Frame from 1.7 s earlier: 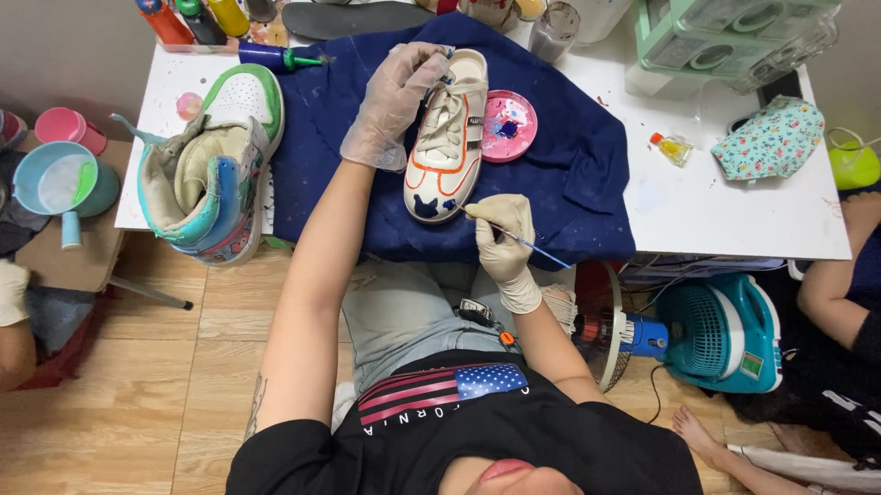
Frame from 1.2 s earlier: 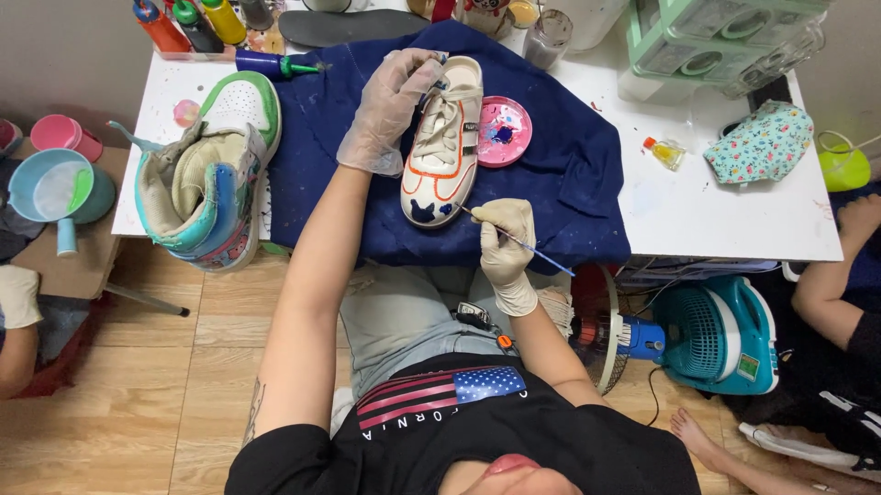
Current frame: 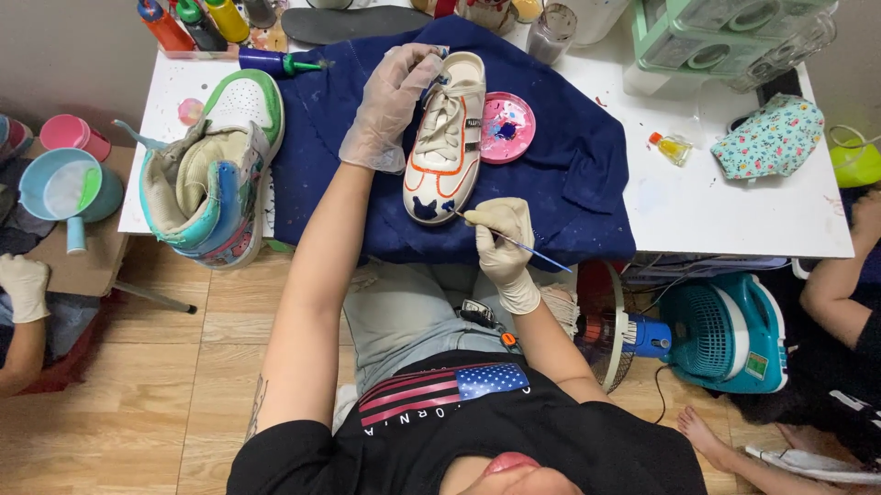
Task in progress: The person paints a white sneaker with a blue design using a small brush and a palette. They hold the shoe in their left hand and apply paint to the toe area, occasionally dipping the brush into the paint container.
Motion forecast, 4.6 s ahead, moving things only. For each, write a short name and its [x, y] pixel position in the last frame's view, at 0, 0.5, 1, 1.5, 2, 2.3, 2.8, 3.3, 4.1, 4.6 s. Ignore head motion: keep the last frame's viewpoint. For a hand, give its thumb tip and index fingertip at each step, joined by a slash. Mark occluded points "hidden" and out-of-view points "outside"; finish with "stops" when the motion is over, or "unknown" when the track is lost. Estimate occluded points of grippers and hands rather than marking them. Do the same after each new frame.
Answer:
thin blue-handled paintbrush: [511, 239] [574, 202] [572, 178] [559, 152] [547, 146] [546, 147] [542, 150] [541, 150] [543, 148] [560, 158]
right hand: [483, 214]/[469, 217] [545, 185]/[539, 177] [549, 158]/[544, 153] [539, 136]/[532, 125] [527, 137]/[527, 123] [528, 137]/[527, 123] [520, 139]/[520, 127] [519, 139]/[519, 126] [518, 140]/[517, 132] [538, 132]/[535, 121]

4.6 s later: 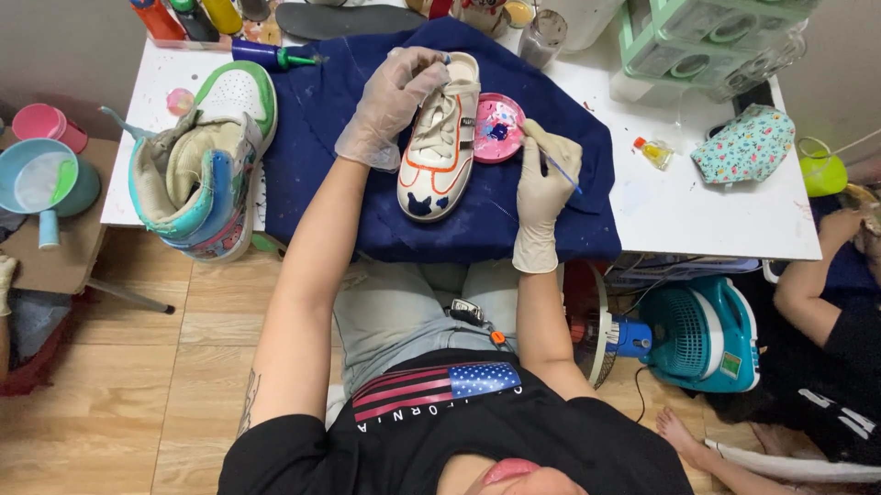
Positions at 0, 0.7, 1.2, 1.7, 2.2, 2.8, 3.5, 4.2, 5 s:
thin blue-handled paintbrush: [551, 161] [549, 164] [542, 220] [507, 233] [504, 232] [507, 232] [507, 229] [519, 209] [577, 128]
left hand: [441, 68]/[445, 62] [450, 85]/[443, 99] [443, 82]/[437, 96] [440, 75]/[429, 96] [441, 74]/[428, 98] [440, 75]/[427, 97] [441, 74]/[427, 99] [445, 76]/[430, 99] [459, 74]/[445, 95]
right hand: [531, 135]/[528, 125] [530, 145]/[519, 135] [518, 203]/[509, 197] [479, 216]/[469, 215] [477, 214]/[466, 214] [482, 210]/[471, 212] [481, 208]/[473, 210] [490, 189]/[479, 191] [548, 117]/[548, 120]

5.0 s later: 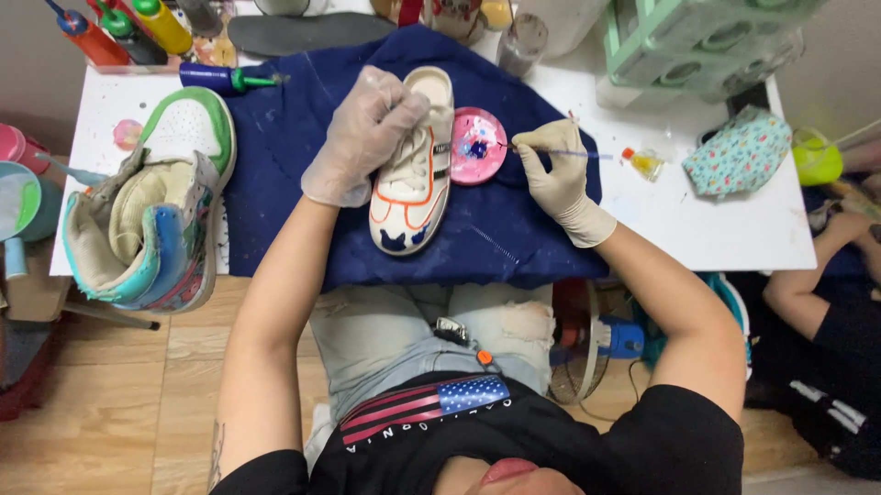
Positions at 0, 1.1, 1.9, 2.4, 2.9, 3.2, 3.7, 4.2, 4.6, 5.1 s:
white sneaker with orange trim and black stripes: [414, 165] [429, 117] [428, 119] [439, 102] [441, 98] [442, 99] [441, 101] stops
thin blue-handled paintbrush: [553, 151] [535, 140] [528, 207] [533, 220] [524, 218] [526, 224] [526, 222] [522, 223] [522, 223] [522, 232]
left hand: [419, 101]/[407, 121] [428, 59]/[413, 90] [430, 65]/[398, 95] [413, 73]/[402, 112] [417, 75]/[414, 104] [419, 76]/[403, 111] [422, 79]/[408, 114] [417, 78]/[399, 114] [419, 78]/[399, 113] [424, 86]/[399, 118]
right hand: [521, 140]/[522, 143] [504, 138]/[498, 137] [493, 192]/[482, 181] [495, 200]/[497, 188] [489, 200]/[495, 187] [491, 207]/[492, 191] [489, 203]/[490, 187] [487, 202]/[486, 187] [487, 201]/[487, 187] [480, 210]/[481, 196]

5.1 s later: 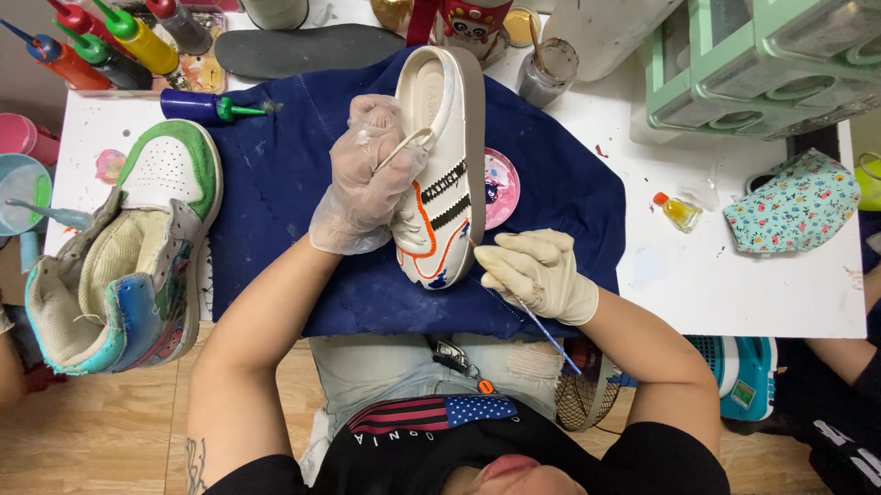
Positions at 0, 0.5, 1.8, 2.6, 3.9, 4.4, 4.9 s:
thin blue-handled paintbrush: [527, 309] [527, 312] [549, 195] [535, 293] [538, 293] [537, 305] [534, 303]
right hand: [483, 277]/[485, 263] [482, 285]/[483, 268] [515, 191]/[500, 185] [493, 276]/[486, 260] [493, 275]/[486, 258] [493, 287]/[484, 270] [490, 276]/[483, 260]

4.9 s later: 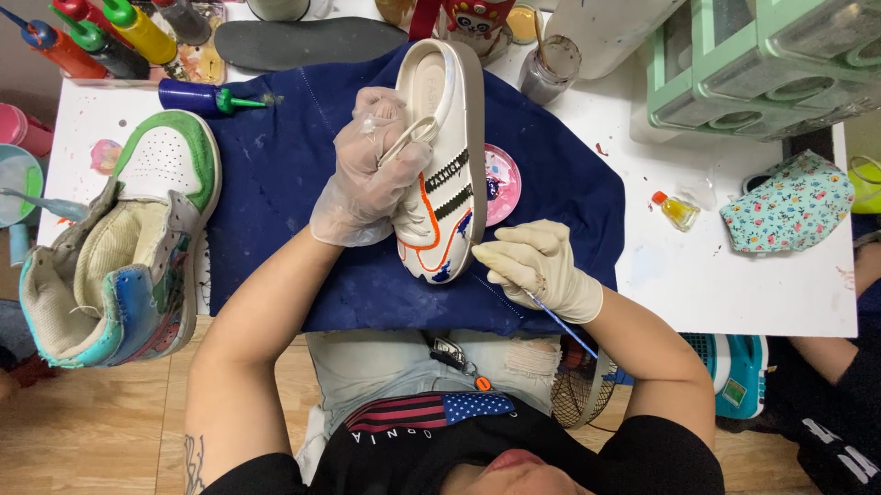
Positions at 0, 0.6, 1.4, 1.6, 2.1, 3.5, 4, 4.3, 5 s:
left hand: [419, 141]/[400, 171] [421, 142]/[410, 167] [421, 144]/[405, 171] [422, 144]/[399, 173] [421, 143]/[425, 158] [421, 147]/[416, 169] [422, 147]/[421, 164] [420, 147]/[425, 160] [420, 144]/[407, 172]
right hand: [492, 271]/[485, 255] [499, 275]/[488, 256] [494, 275]/[483, 257] [499, 288]/[491, 273] [491, 276]/[493, 260] [494, 274]/[498, 263] [495, 268]/[499, 257] [504, 263]/[507, 251] [494, 271]/[496, 259]

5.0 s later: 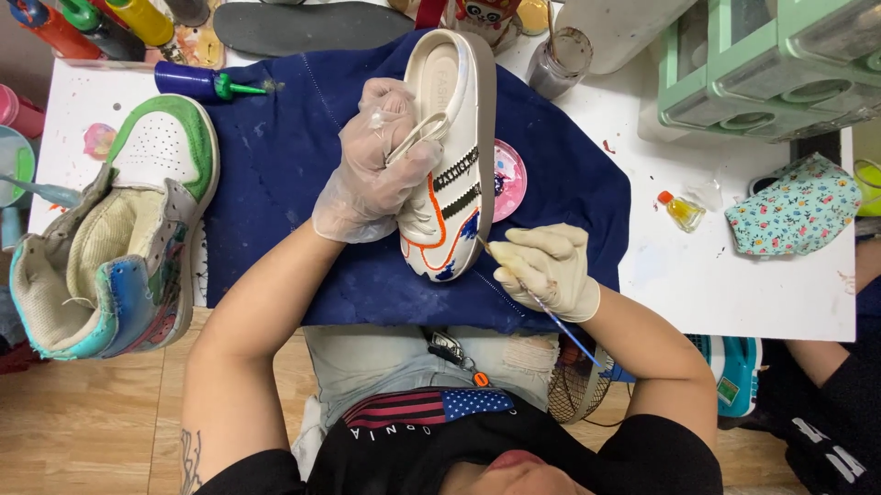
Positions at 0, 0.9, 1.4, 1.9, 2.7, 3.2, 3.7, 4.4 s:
thin blue-handled paintbrush: [541, 302] [537, 318] [563, 172] [549, 194] [549, 299] [545, 294] [553, 293] [554, 283]
left hand: [429, 138]/[414, 166] [431, 138]/[412, 167] [433, 138]/[431, 158] [433, 132]/[421, 161] [433, 136]/[416, 163] [432, 138]/[423, 159] [430, 135]/[413, 163] [432, 135]/[401, 167]
right hand: [499, 269]/[501, 257] [489, 299]/[496, 281] [535, 161]/[526, 169] [513, 178]/[515, 181] [509, 279]/[507, 259] [506, 269]/[500, 250] [511, 268]/[503, 249] [513, 254]/[501, 235]

